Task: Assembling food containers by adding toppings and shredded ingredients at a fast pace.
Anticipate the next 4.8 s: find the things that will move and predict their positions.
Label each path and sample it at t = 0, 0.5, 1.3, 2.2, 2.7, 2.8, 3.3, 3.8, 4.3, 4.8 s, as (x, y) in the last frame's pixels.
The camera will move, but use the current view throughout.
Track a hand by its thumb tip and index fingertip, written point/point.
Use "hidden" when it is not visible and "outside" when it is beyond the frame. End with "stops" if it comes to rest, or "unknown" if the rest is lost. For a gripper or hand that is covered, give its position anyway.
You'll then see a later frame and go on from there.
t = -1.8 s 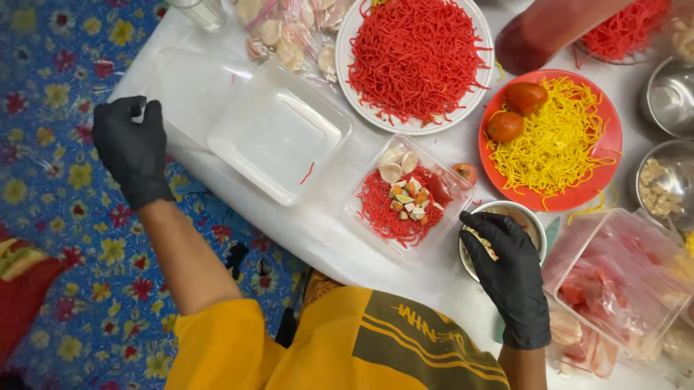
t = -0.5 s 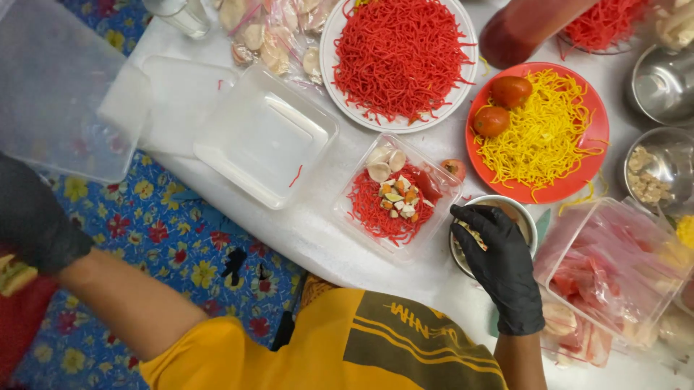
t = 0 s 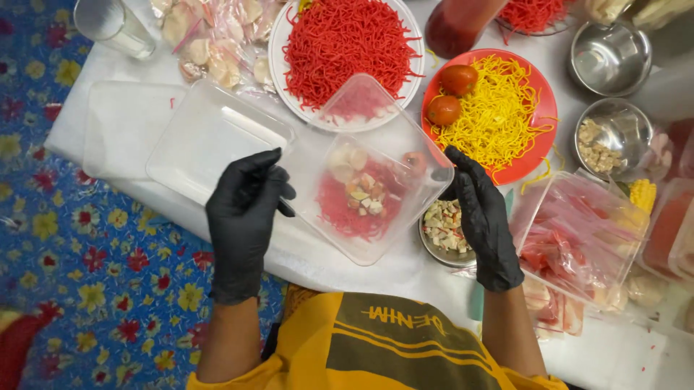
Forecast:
clear plastic lid: (363, 168) (361, 193) (357, 194) (370, 192) (369, 196) (368, 194) (367, 195) (390, 196) (415, 198) (422, 203)
clear container with red noodles and toppings: (363, 195) (363, 195) (363, 195) (363, 195) (363, 195) (365, 198) (362, 200) (383, 199) (403, 200) (406, 205)
left hand: (280, 174)/(271, 156) (301, 199)/(301, 180) (299, 203)/(299, 191) (339, 184)/(332, 159) (342, 180)/(325, 149) (338, 179)/(322, 153) (334, 175)/(316, 166) (347, 178)/(336, 153) (384, 174)/(379, 129) (387, 178)/(389, 132)
right hand: (461, 175)/(451, 155) (421, 176)/(422, 161) (417, 171)/(412, 159) (398, 239)/(393, 220) (407, 265)/(402, 243) (403, 271)/(404, 242) (384, 256)/(397, 219) (407, 262)/(434, 211) (429, 246)/(442, 210) (438, 251)/(453, 213)

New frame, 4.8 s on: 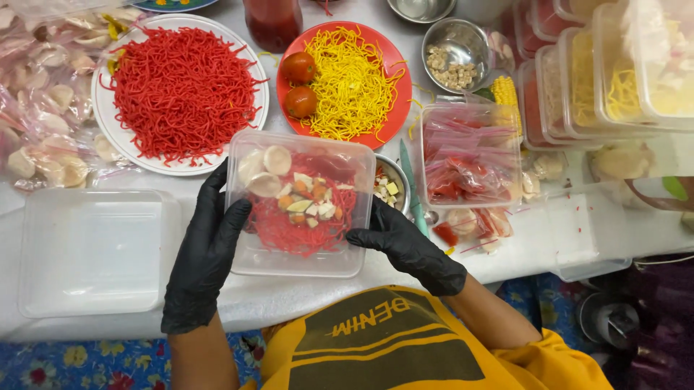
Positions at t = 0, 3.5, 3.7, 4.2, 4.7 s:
left hand: (243, 201)/(226, 157) (266, 224)/(265, 218) (259, 227)/(262, 221) (24, 272)/outside (38, 269)/(20, 270)
right hand: (342, 235)/(344, 192) (576, 180)/(566, 149) (462, 183)/(453, 157) (398, 189)/(389, 168) (388, 185)/(382, 167)

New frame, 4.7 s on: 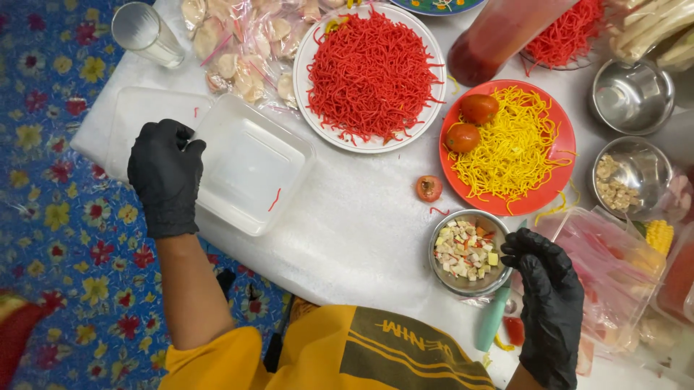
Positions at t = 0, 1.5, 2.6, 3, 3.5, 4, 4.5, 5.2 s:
clear plastic container: (245, 164) (372, 215) stops
handful of red noodles: hidden hidden hidden hidden hidden hidden (348, 56) (370, 112)
left hand: (199, 146)/(189, 139) (336, 205)/(331, 177) (364, 205)/(365, 200) (361, 197)/(362, 193) (338, 198)/(338, 192) (323, 188)/(325, 181) (301, 122)/(301, 111) (320, 138)/(319, 123)
right hand: (527, 258)/(526, 237) (520, 267)/(521, 245) (461, 257)/(466, 235) (477, 245)/(484, 225) (390, 123)/(386, 94) (331, 109)/(307, 59) (343, 74)/(332, 47) (359, 126)/(354, 88)

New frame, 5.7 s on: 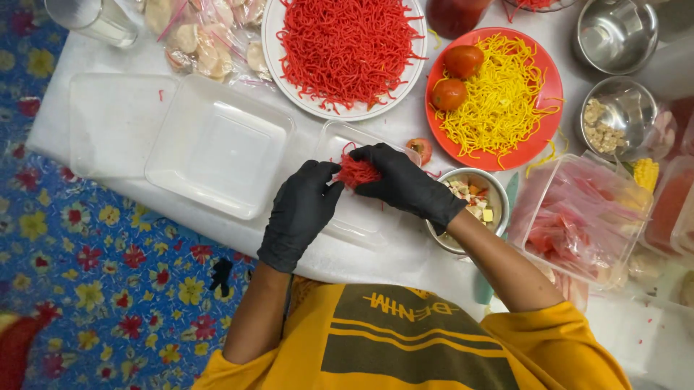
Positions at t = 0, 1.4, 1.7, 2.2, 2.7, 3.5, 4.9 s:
left hand: (338, 183)/(339, 167) (361, 189)/(359, 171) (354, 174)/(351, 162) (358, 188)/(355, 177) (348, 199)/(353, 181) (348, 176)/(343, 166) (356, 200)/(359, 185)
right hand: (356, 190)/(350, 153) (379, 186)/(378, 173) (384, 189)/(384, 175) (383, 188)/(377, 174) (382, 187)/(373, 162) (396, 178)/(381, 161) (391, 192)/(383, 179)

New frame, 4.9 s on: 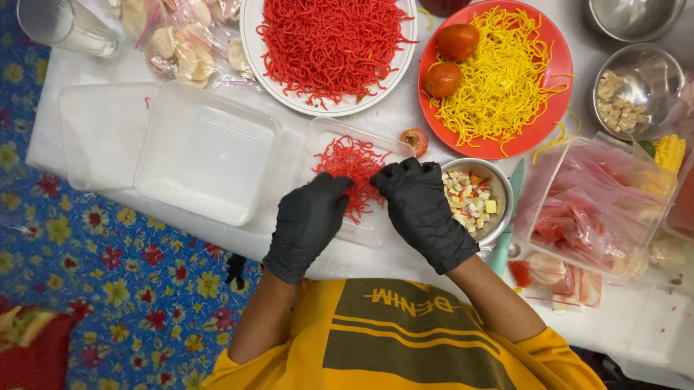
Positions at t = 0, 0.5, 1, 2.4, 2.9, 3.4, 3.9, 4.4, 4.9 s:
small clump of red noodles: hidden hidden hidden hidden hidden hidden outside outside (338, 106)
left hand: (346, 200)/(348, 183) (334, 191)/(342, 172) (340, 197)/(341, 186) (336, 189)/(335, 178) (338, 186)/(338, 173) (331, 195)/(333, 181) (326, 180)/(327, 167) (314, 184)/(315, 167) (276, 193)/(275, 173)
right hand: (383, 188)/(374, 175) (383, 189)/(362, 169) (377, 199)/(361, 188) (377, 189)/(365, 177) (377, 109)/(367, 84) outside outside outside (327, 105)/(321, 82)

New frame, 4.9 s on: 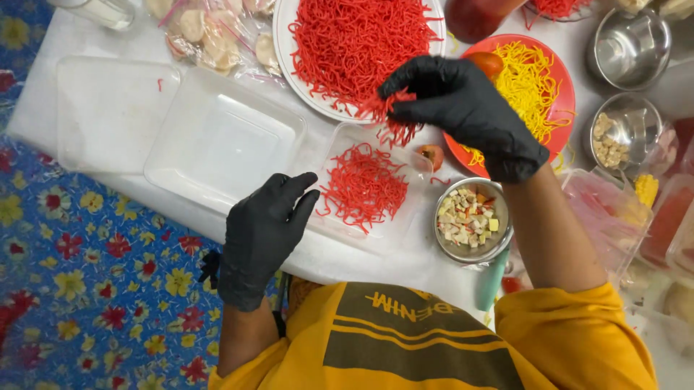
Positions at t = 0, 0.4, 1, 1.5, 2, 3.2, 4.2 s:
small clump of red noodles: (395, 117) (364, 179) hidden hidden hidden hidden hidden
left hand: (314, 195)/(316, 175) (331, 201)/(331, 188) (360, 188)/(360, 172) (373, 194)/(367, 175) (370, 189)/(369, 178) (350, 197)/(348, 177) (365, 218)/(368, 204)
right hand: (384, 115)/(382, 92) (366, 194)/(359, 172) (402, 187)/(387, 167) (396, 183)/(407, 178) (410, 188)/(406, 178) (399, 213)/(398, 203) (413, 209)/(410, 200)

